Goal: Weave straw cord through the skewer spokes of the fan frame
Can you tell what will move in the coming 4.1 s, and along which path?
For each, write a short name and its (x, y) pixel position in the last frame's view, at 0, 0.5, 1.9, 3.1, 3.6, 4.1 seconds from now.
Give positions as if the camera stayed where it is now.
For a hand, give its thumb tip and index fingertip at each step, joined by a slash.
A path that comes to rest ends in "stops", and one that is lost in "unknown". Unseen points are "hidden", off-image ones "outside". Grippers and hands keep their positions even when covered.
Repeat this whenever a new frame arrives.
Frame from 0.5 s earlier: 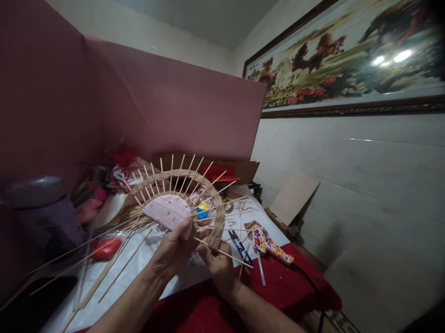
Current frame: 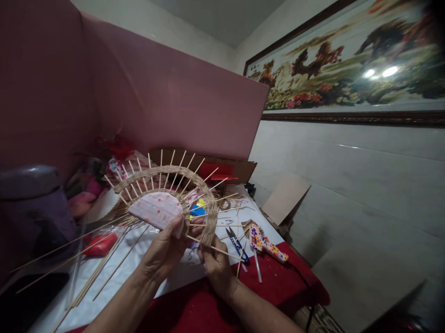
woven skewer fan frame with pink center: (165, 203) (160, 196) (168, 196) (184, 209) (186, 171) (204, 200)
loose strand of straw cord: hidden (197, 255) (241, 222) (227, 267) (206, 251) (214, 250)
left hand: (186, 217)/(192, 215) (175, 214)/(178, 214) (166, 214)/(168, 209) (182, 215)/(197, 215) (208, 191)/(211, 189) (213, 220)/(213, 218)
right hand: (201, 243)/(197, 248) (202, 239)/(200, 250) (248, 219)/(244, 223) (203, 220)/(203, 227) (220, 241)/(215, 238) (233, 213)/(232, 214)

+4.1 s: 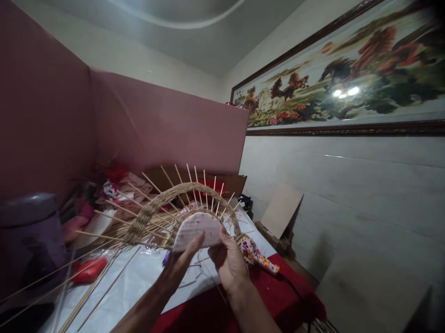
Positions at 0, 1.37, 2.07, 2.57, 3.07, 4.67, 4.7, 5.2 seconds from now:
woven skewer fan frame with pink center: (192, 216) (193, 246) (194, 245) (202, 242) (207, 239) stops
loose strand of straw cord: (202, 265) hidden hidden (169, 225) (167, 220) (173, 225) stops
left hand: (200, 235)/(201, 233) (171, 205)/(177, 201) (174, 220)/(170, 216) (174, 223)/(175, 217) (159, 215)/(169, 219) (169, 229)/(172, 227) (170, 229)/(171, 228) (169, 225)/(169, 229)
right hand: (219, 226)/(220, 228) (202, 229)/(196, 235) (204, 230)/(202, 233) (212, 226)/(208, 229) (216, 223)/(212, 226) (216, 220)/(215, 221) stops

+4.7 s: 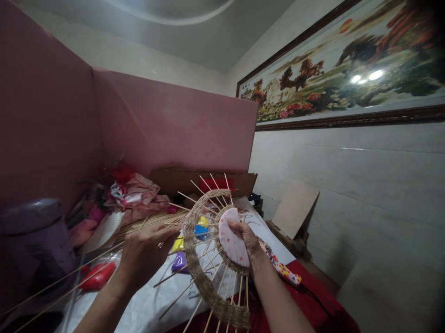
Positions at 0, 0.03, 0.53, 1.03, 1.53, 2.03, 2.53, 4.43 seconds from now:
woven skewer fan frame with pink center: (218, 242) (218, 242) (219, 241) (220, 240) (220, 238) (219, 236) (220, 235) (223, 231)
loose strand of straw cord: (181, 229) (181, 230) (179, 228) (179, 230) (179, 227) (179, 228) (185, 234) (191, 233)
left hand: (176, 235)/(179, 232) (177, 235)/(179, 232) (176, 231)/(176, 234) (154, 218)/(177, 223) (177, 226)/(182, 234) (175, 229)/(175, 232) (185, 238)/(184, 239) (189, 232)/(194, 239)
right hand: (227, 223)/(225, 224) (227, 223)/(225, 224) (229, 222)/(226, 224) (231, 221)/(226, 223) (231, 219)/(228, 219) (231, 217)/(229, 217) (232, 217)/(229, 215) (236, 215)/(234, 214)

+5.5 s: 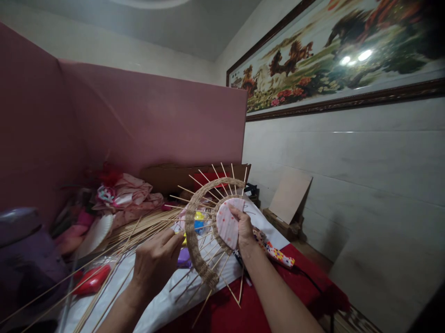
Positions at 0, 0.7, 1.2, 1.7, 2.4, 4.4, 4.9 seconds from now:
woven skewer fan frame with pink center: (216, 222) (219, 220) (221, 219) (222, 219) (224, 214) hidden hidden
left hand: (181, 239)/(183, 240) (183, 238)/(184, 237) (170, 225)/(182, 235) (164, 227)/(191, 233) (184, 240)/(185, 238) unknown
right hand: (228, 206)/(228, 205) (233, 204)/(229, 206) (234, 206)/(231, 206) (235, 206)/(233, 206) (239, 204)/(238, 202) unknown

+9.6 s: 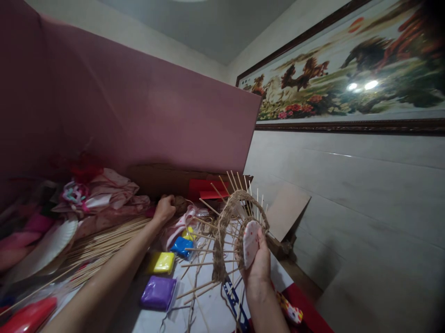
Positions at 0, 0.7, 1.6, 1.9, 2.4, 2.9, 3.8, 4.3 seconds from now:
left hand: (173, 207)/(176, 205) (177, 207)/(182, 206) (172, 211)/(177, 208) (169, 210)/(173, 209) (169, 202)/(168, 202) (177, 199)/(175, 195) (180, 209)/(178, 206) (174, 205)/(181, 201)

